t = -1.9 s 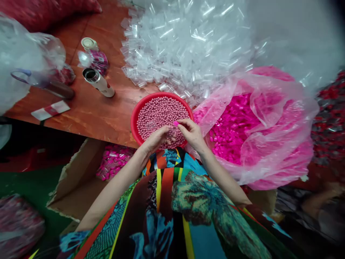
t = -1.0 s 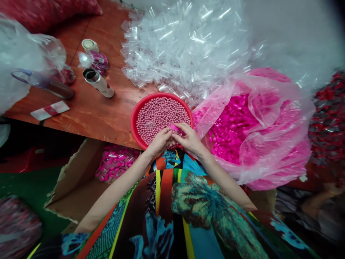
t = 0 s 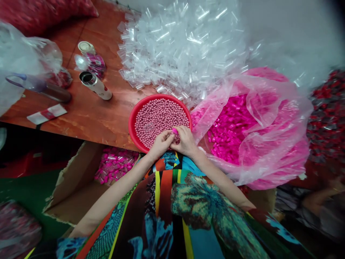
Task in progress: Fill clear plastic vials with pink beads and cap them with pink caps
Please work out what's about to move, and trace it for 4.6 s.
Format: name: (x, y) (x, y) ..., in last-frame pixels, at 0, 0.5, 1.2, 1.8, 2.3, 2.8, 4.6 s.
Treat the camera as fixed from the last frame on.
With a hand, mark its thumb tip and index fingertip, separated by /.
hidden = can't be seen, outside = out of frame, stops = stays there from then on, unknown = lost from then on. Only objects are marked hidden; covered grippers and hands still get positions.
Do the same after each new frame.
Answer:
pink cap: (175, 132) (168, 129) (174, 132) (116, 141) hidden hidden hidden
clear plastic vial: (176, 138) (169, 135) (173, 138) (116, 146) hidden hidden hidden
clear plastic vial: (149, 128) (149, 128) (149, 128) (149, 128) (148, 129) (161, 125) (185, 130)
left hand: (178, 135)/(177, 135) (170, 130)/(169, 133) (176, 134)/(174, 137) (118, 143)/(119, 139) (154, 129)/(151, 123) (162, 127)/(163, 124) (190, 130)/(186, 128)
right hand: (171, 140)/(170, 129) (175, 132)/(180, 126) (170, 140)/(171, 132) (159, 135)/(157, 131) (157, 130)/(154, 129) (165, 133)/(162, 127) (210, 122)/(206, 125)

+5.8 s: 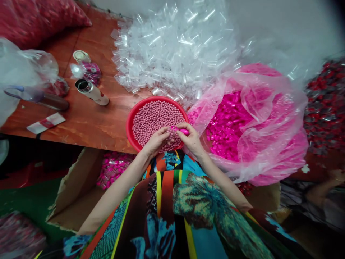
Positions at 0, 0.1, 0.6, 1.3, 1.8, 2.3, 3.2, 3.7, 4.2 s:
clear plastic vial: (169, 132) (170, 132) (171, 132) (172, 132) (171, 134) (174, 131) (174, 131) (178, 131) (179, 131)
pink cap: (174, 129) (175, 127) (179, 126) (175, 126) (173, 129) (177, 126) (177, 127) (181, 126) (182, 126)
left hand: (173, 134)/(173, 129) (172, 133)/(173, 128) (171, 132)/(175, 127) (174, 133)/(174, 129) (175, 131)/(173, 129) (178, 129)/(177, 127) (180, 130)/(178, 129) (183, 131)/(180, 129) (185, 132)/(181, 129)
right hand: (177, 131)/(177, 129) (177, 132)/(177, 130) (179, 129)/(179, 123) (178, 127)/(176, 127) (175, 131)/(171, 128) (180, 128)/(175, 125) (181, 127)/(181, 122) (182, 128)/(177, 121) (183, 127)/(181, 123)

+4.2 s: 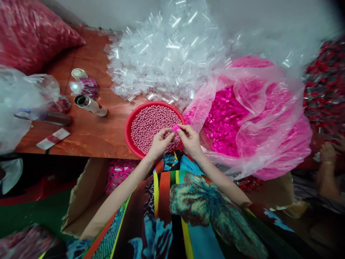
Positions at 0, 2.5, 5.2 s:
clear plastic vial: (174, 134) (178, 141) hidden
pink cap: (176, 128) (180, 136) hidden
left hand: (178, 134)/(175, 131) (183, 139)/(180, 136) (155, 74)/(158, 81)
right hand: (177, 129)/(175, 126) (176, 146)/(179, 129) (158, 76)/(151, 82)

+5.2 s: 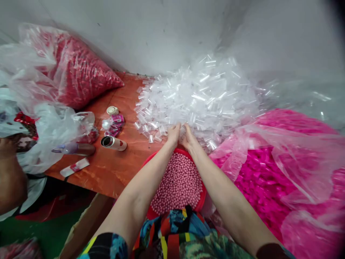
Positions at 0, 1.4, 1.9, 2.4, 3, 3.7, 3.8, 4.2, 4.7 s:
handful of clear vials: (181, 132) (173, 181) hidden hidden hidden hidden hidden hidden hidden
handful of clear vials: hidden (203, 134) (194, 150) (180, 177) (172, 199) (177, 207) stops
right hand: (184, 123)/(176, 128) (217, 133)/(207, 132) unknown

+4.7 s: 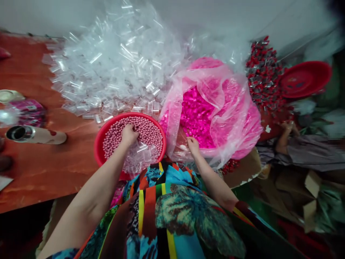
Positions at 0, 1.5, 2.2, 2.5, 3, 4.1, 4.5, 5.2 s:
pink cap: hidden hidden (137, 143) (138, 144) (138, 147) (142, 146) (101, 168) hidden
clear plastic vial: hidden (132, 149) (137, 150) (138, 151) (139, 153) (145, 153) (103, 175) hidden
left hand: (137, 132)/(137, 131) (131, 148)/(138, 146) (141, 148)/(142, 147) (141, 148)/(143, 151) (141, 148)/(142, 147) (143, 148)/(145, 149) (104, 170)/(100, 165) (132, 150)/(133, 142)
right hand: (188, 138)/(185, 139) (141, 144)/(137, 145) (140, 142)/(138, 142) (141, 143)/(139, 144) (141, 148)/(136, 150) (143, 156)/(141, 149) (138, 150)/(134, 143) (134, 144)/(133, 140)

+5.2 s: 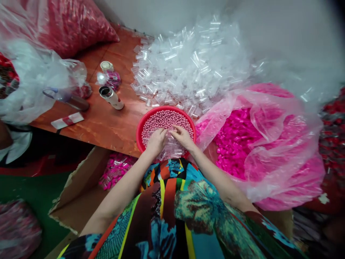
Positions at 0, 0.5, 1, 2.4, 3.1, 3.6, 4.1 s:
clear plastic vial: hidden (171, 132) (164, 119) (168, 134) (169, 137) (171, 140) (172, 139)
left hand: (166, 136)/(169, 131) (177, 133)/(172, 127) (163, 122)/(166, 123) (167, 123)/(175, 135) (168, 126)/(169, 144) (174, 134)/(174, 142) (174, 137)/(175, 138)
right hand: (170, 132)/(170, 129) (174, 128)/(176, 133) (182, 129)/(182, 134) (176, 139)/(169, 132) (171, 140)/(171, 140) (180, 139)/(179, 139) (221, 139)/(219, 138)

